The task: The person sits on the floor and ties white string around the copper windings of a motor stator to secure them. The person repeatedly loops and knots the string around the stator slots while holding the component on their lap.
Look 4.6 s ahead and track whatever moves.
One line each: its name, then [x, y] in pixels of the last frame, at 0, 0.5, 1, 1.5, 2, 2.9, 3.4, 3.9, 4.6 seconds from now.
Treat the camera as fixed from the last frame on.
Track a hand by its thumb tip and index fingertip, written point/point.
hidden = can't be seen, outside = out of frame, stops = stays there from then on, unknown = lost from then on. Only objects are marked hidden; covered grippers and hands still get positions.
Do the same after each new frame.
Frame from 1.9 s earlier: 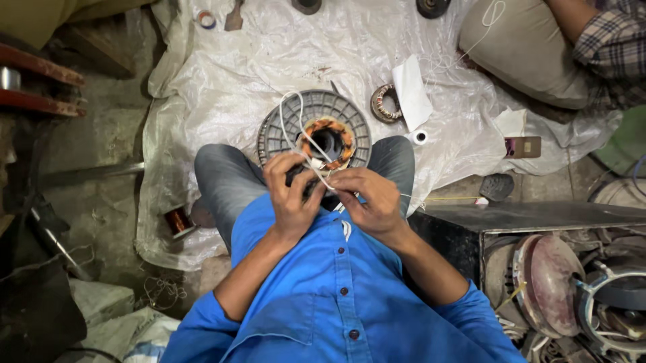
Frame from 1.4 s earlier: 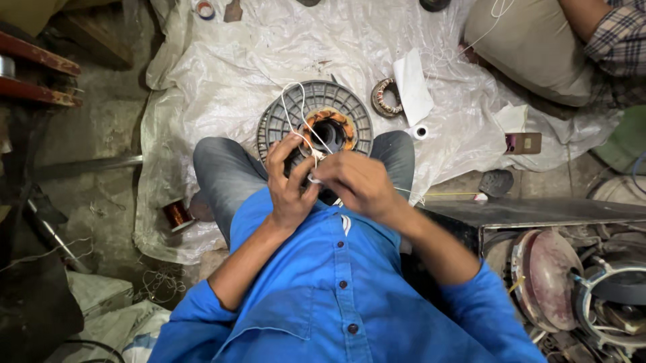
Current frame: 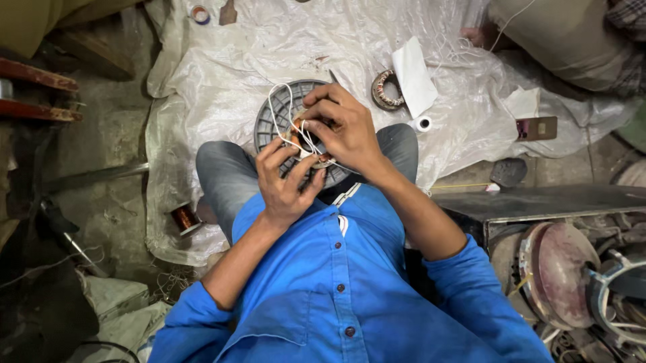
white string: [299, 133] [296, 133] [356, 155] [332, 159] [321, 207] [317, 188] [323, 186] [349, 193] [341, 178]
stator with copper windings: [314, 136] [321, 138] [315, 132] [316, 134] [313, 132] [312, 132] [311, 129] [327, 135] [327, 135]
left hand: [322, 169]/[315, 157] [326, 171]/[314, 156] [327, 169]/[315, 153] [329, 170]/[318, 155] [321, 169]/[313, 150] [314, 172]/[313, 149] [315, 167]/[317, 143] [328, 216]/[325, 206] [322, 209]/[312, 183]
right hand: [308, 123]/[305, 117] [317, 128]/[322, 106] [462, 136]/[450, 134] [340, 183]/[349, 161] [328, 233]/[319, 225] [318, 216]/[316, 219] [313, 225]/[312, 225] [387, 187]/[386, 182] [391, 219]/[390, 163]

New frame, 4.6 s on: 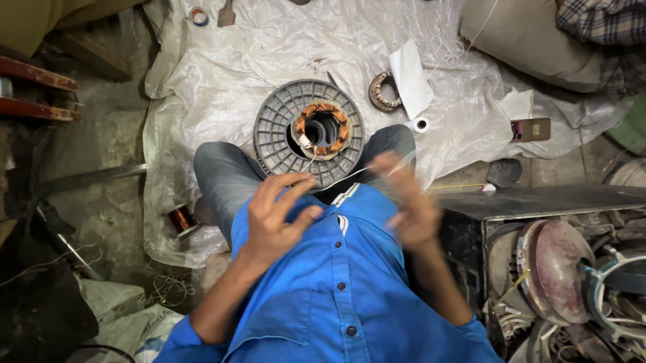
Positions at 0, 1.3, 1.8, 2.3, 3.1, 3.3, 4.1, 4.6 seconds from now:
white string: [341, 178] [334, 193] [320, 229] [327, 214] [330, 219] [323, 214] [308, 217] [308, 217]
stator with copper windings: [322, 130] [322, 130] [322, 130] [322, 130] [322, 130] [322, 130] [329, 147] [326, 144]
left hand: [322, 210]/[312, 184] [278, 215]/[282, 211] [286, 248]/[282, 242] [330, 212]/[329, 198] [325, 197]/[322, 195] [319, 186]/[313, 171] [314, 183]/[314, 162] [318, 182]/[316, 155]
right hand: [392, 220]/[390, 164] [462, 150]/[455, 133] [466, 127]/[476, 110] [336, 199]/[335, 184] [361, 181]/[368, 178] [368, 164]/[372, 162] [359, 158]/[363, 156] [331, 159]/[332, 149]

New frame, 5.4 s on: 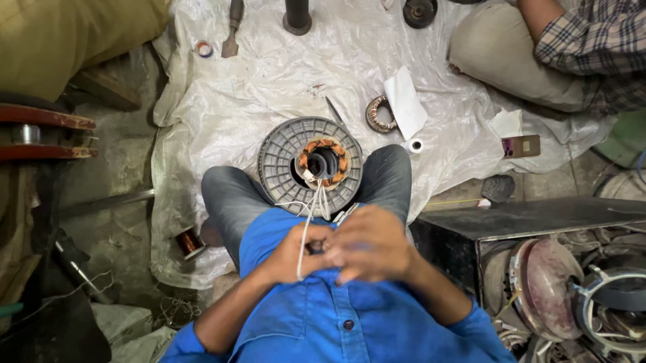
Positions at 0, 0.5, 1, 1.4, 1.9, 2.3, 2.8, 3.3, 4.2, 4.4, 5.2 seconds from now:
white string: [310, 217] [322, 193] [317, 197] [339, 189] [331, 189] [340, 187] [326, 187] [338, 186] [341, 185] [337, 168] [337, 159]
left hand: [341, 258]/[339, 256] [298, 210]/[314, 215] [311, 222]/[322, 228] [304, 217]/[315, 219] [306, 217]/[316, 222] [300, 212]/[319, 214] [314, 164]/[313, 150] [319, 202]/[322, 187] [322, 200]/[322, 183] [323, 200]/[319, 183] [325, 193]/[321, 184]
right hand: [330, 283]/[322, 247] [452, 172]/[455, 174] [353, 203]/[359, 193] [466, 169]/[472, 169] [376, 192]/[377, 190] [434, 170]/[444, 165] [325, 211]/[326, 203] [329, 218]/[330, 211] [332, 213]/[332, 209] [335, 189]/[334, 189] [328, 175]/[332, 170]

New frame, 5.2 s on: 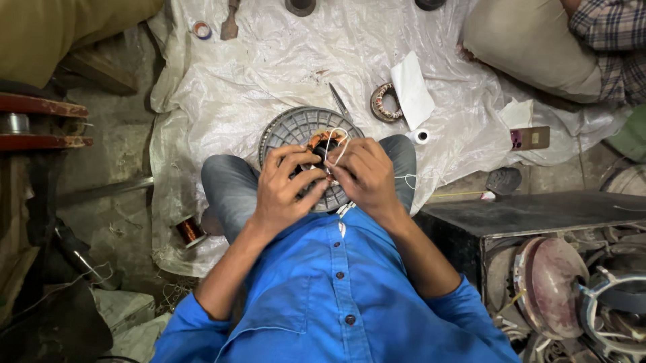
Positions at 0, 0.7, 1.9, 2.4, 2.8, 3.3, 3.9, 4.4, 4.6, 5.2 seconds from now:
white string: [338, 147] [338, 147] [328, 153] [378, 171] [347, 180] [322, 189] [320, 194] [364, 198] [380, 202] [359, 185]
stator with copper windings: [325, 156] [325, 156] [329, 155] [326, 151] [327, 152] [326, 150] [329, 146] [328, 141] stops
left hand: [326, 182]/[321, 173] [323, 186]/[328, 177] [323, 182]/[322, 169] [322, 177]/[321, 168] [323, 175]/[321, 167] [318, 185]/[320, 162] [314, 179]/[319, 162] [333, 224]/[326, 216] [338, 228]/[331, 220] [329, 230]/[321, 193]
right hand: [329, 164]/[333, 159] [328, 166]/[334, 160] [350, 161]/[361, 152] [463, 167]/[463, 169] [351, 191]/[359, 177] [326, 204]/[323, 194] [322, 213]/[321, 209] [420, 176]/[419, 169] [474, 154]/[473, 143] [363, 268]/[345, 191]

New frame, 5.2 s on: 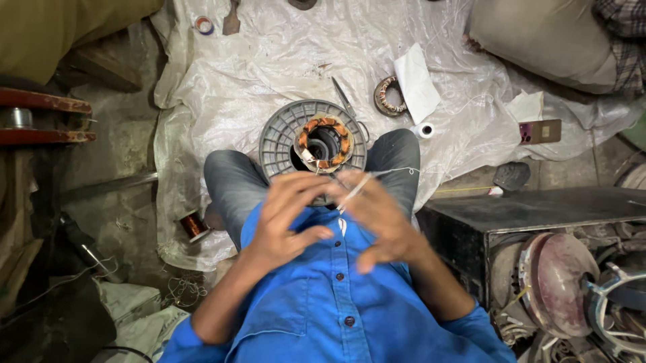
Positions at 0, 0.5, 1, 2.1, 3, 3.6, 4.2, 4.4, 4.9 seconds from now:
white string: [355, 189] [333, 213] [330, 205] [302, 197] [291, 217] [290, 218] [291, 216] [294, 214] [319, 170]
left hand: [325, 235]/[317, 197] [233, 266]/[225, 269] [333, 234]/[331, 226] [291, 203]/[285, 177] [316, 186]/[310, 160] [317, 186]/[312, 164] [316, 184]/[312, 164] [318, 183]/[310, 157] [321, 188]/[321, 181]
right hand: [360, 274]/[341, 195] [527, 149]/[512, 123] [341, 252]/[329, 187] [351, 186]/[354, 178] [343, 162]/[347, 161] [342, 161]/[347, 159] [339, 165]/[343, 163] [327, 176]/[329, 167] [330, 168]/[330, 152]

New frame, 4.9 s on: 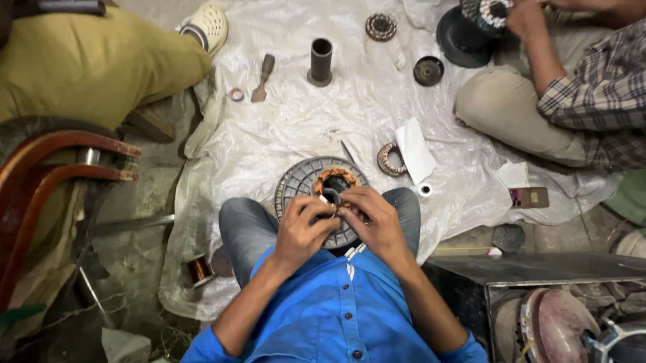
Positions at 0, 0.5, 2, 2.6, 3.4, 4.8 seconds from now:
white string: [334, 212] [327, 228] [330, 205] [322, 221] [341, 219] [326, 202]
left hand: [334, 228]/[336, 222] [341, 252]/[345, 237] [305, 253]/[317, 256] [291, 278]/[323, 274] [304, 212]/[324, 200] [328, 211]/[342, 205]
right hand: [344, 210]/[345, 196] [327, 287]/[324, 270] [418, 215]/[409, 219] [356, 218]/[364, 202] [376, 274]/[376, 265] [331, 221]/[331, 213]

